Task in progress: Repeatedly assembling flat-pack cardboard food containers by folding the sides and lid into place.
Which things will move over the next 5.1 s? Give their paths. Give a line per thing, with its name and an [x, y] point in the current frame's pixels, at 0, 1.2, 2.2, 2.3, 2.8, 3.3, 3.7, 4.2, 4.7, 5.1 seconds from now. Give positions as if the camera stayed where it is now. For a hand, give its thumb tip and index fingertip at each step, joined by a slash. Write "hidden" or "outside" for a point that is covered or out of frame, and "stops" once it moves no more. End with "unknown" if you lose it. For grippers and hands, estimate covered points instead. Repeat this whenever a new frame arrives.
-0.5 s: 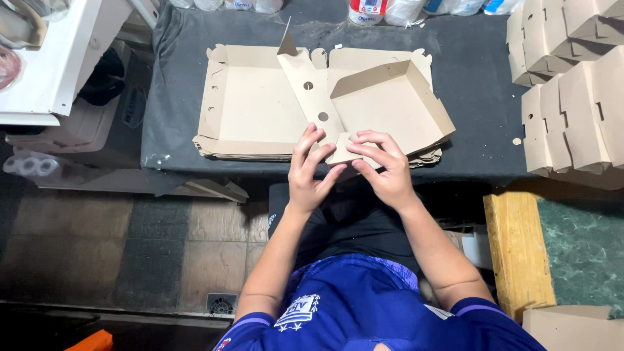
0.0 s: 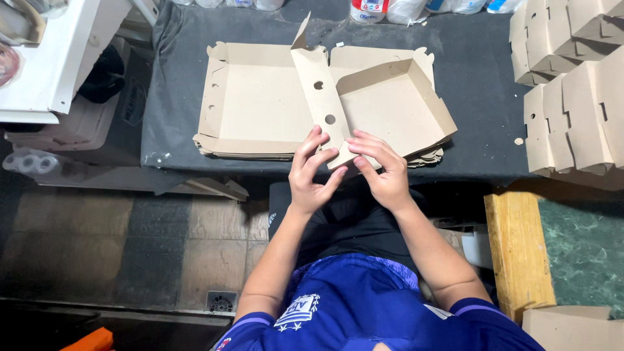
brown cardboard food box: [363, 105] [361, 118] [363, 117] [364, 118] [365, 119] [365, 120] [393, 88] [366, 79] [356, 92] [357, 94]
left hand: [347, 166]/[337, 151] [349, 200]/[339, 186] [344, 199]/[334, 186] [344, 198]/[334, 186] [347, 195]/[338, 181] [336, 201]/[321, 184] [329, 181]/[320, 180] [316, 159]/[278, 136] [300, 153]/[282, 135] [278, 168]/[272, 146]
right hand: [354, 158]/[348, 146] [325, 40]/[308, 37] [330, 78]/[325, 54] [331, 79]/[326, 55] [337, 62]/[336, 60] [335, 65]/[335, 55] [322, 93]/[335, 62] [302, 132]/[306, 112] [335, 90]/[334, 72] [347, 64]/[343, 51]

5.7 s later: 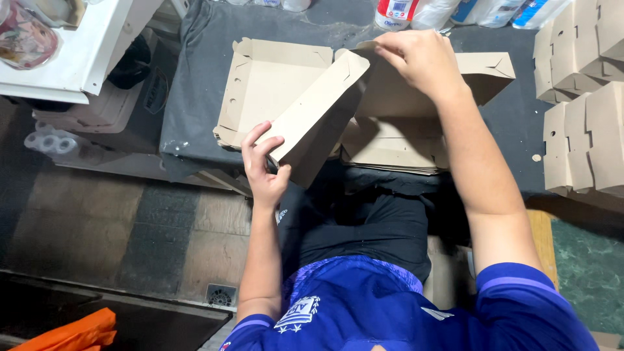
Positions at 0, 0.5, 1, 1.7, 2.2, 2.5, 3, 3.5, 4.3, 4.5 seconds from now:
brown cardboard food box: [375, 99] [377, 99] [378, 99] [387, 103] [380, 96] [391, 86] [389, 85] [377, 91] [378, 89] [371, 86]
left hand: [281, 164]/[281, 141] [292, 156]/[287, 137] [300, 157]/[292, 139] [346, 166]/[334, 148] [322, 160]/[276, 126] [326, 165]/[298, 130] [321, 149]/[308, 126] [348, 144]/[327, 117] [356, 147]/[345, 117] [359, 149]/[355, 121]
right hand: [378, 49]/[377, 45] [383, 68]/[363, 61] [371, 66]/[364, 60] [367, 68]/[365, 54] [395, 51]/[399, 42] [465, 34]/[477, 16] [455, 71]/[477, 71] [389, 141]/[429, 103] [368, 145]/[408, 118] [364, 148]/[403, 119]

